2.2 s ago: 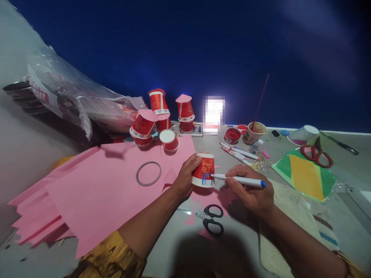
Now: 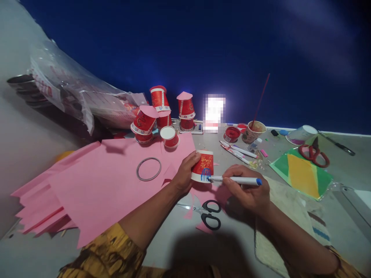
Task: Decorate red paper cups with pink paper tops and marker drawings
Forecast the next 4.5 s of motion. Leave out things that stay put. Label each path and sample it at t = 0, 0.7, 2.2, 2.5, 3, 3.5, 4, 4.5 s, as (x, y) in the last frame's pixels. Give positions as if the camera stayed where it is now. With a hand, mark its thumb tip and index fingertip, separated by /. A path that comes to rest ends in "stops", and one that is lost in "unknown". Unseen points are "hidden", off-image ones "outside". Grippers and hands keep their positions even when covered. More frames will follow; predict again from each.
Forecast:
white marker with blue end: (235, 180) (233, 183) (239, 180) (236, 183) (237, 181) (239, 181) (248, 164) (238, 159)
left hand: (202, 153)/(206, 153) (205, 154)/(207, 155) (206, 154)/(208, 154) (205, 154)/(207, 154) (204, 153)/(207, 155) (201, 153)/(204, 158) (197, 147)/(206, 155) (195, 147)/(203, 153)
right hand: (224, 177)/(224, 183) (222, 180)/(221, 184) (228, 176)/(226, 181) (225, 180)/(224, 185) (225, 179)/(224, 184) (227, 177)/(227, 183) (238, 160)/(238, 164) (236, 154)/(236, 161)

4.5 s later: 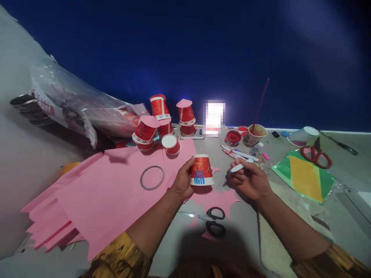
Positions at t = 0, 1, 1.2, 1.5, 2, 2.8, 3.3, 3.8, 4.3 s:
white marker with blue end: (240, 166) (236, 156) (240, 158) (239, 164) (235, 185) stops
right hand: (238, 162)/(239, 168) (234, 153)/(233, 159) (235, 153)/(234, 159) (232, 160)/(230, 165) (224, 182)/(223, 187) (224, 181)/(223, 187) (224, 181)/(223, 188) stops

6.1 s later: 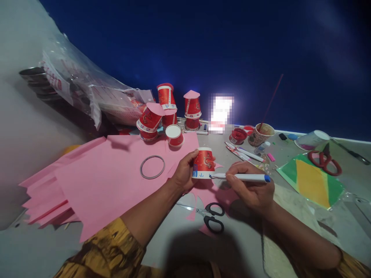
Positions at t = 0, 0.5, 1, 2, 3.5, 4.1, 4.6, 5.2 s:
white marker with blue end: (241, 177) (240, 174) (244, 170) (239, 176) (240, 174) (242, 173) (246, 170) (241, 173)
right hand: (228, 174)/(227, 180) (227, 172)/(227, 178) (230, 166)/(230, 172) (226, 175)/(226, 179) (228, 172)/(227, 176) (228, 171)/(228, 176) (233, 167)/(231, 172) (228, 171)/(228, 176)

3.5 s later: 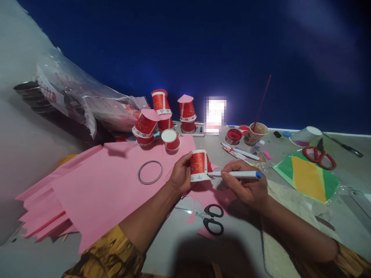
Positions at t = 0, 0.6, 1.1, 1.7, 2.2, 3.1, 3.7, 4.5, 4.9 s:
white marker with blue end: (235, 175) (237, 173) (240, 171) (236, 174) (239, 174) (239, 171) (235, 174) (238, 174) (241, 167)
right hand: (223, 173)/(222, 178) (224, 172)/(224, 177) (227, 168)/(226, 173) (223, 172)/(223, 177) (224, 171)/(224, 177) (226, 168)/(227, 171) (223, 172)/(224, 176) (225, 172)/(226, 177) (229, 164)/(230, 169)

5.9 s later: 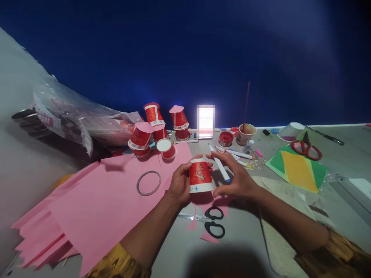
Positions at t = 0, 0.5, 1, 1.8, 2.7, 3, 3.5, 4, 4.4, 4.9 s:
red paper cup with white rim and blue drawings: (201, 175) (208, 170) (206, 167) stops
white marker with blue end: (220, 165) (222, 165) (233, 164) (233, 182) (230, 181) (229, 181) (232, 179) (236, 172) stops
left hand: (194, 164)/(203, 154) (206, 184)/(202, 151) (208, 182)/(203, 154) (207, 180)/(201, 152) (204, 180)/(201, 152) stops
right hand: (210, 197)/(208, 155) (213, 193)/(213, 154) (222, 176)/(221, 154) (222, 180)/(221, 184) (220, 181)/(219, 184) (219, 182)/(218, 184) (222, 178)/(221, 181) (225, 171)/(225, 174) stops

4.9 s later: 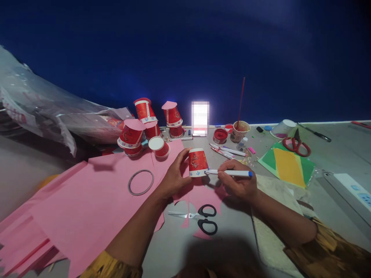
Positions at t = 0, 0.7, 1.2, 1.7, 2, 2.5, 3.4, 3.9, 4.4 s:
red paper cup with white rim and blue drawings: (198, 163) (198, 162) (196, 160) (192, 155) (193, 156) (187, 153) (188, 154) (192, 155) (202, 167)
white marker with blue end: (229, 173) (234, 165) (227, 162) (212, 166) (209, 168) stops
left hand: (196, 178)/(192, 149) (193, 178)/(192, 149) (195, 175)/(187, 148) (193, 170)/(181, 146) (194, 170)/(182, 147) (191, 166)/(175, 144) (193, 166)/(175, 145) (194, 169)/(180, 144) (200, 184)/(197, 153)
right hand: (218, 172)/(219, 175) (222, 164)/(222, 169) (217, 161)/(213, 155) (218, 175)/(203, 163) (215, 174)/(202, 170) (214, 168)/(207, 166) (210, 169)/(219, 182) (209, 169)/(210, 168) (206, 190)/(207, 149)

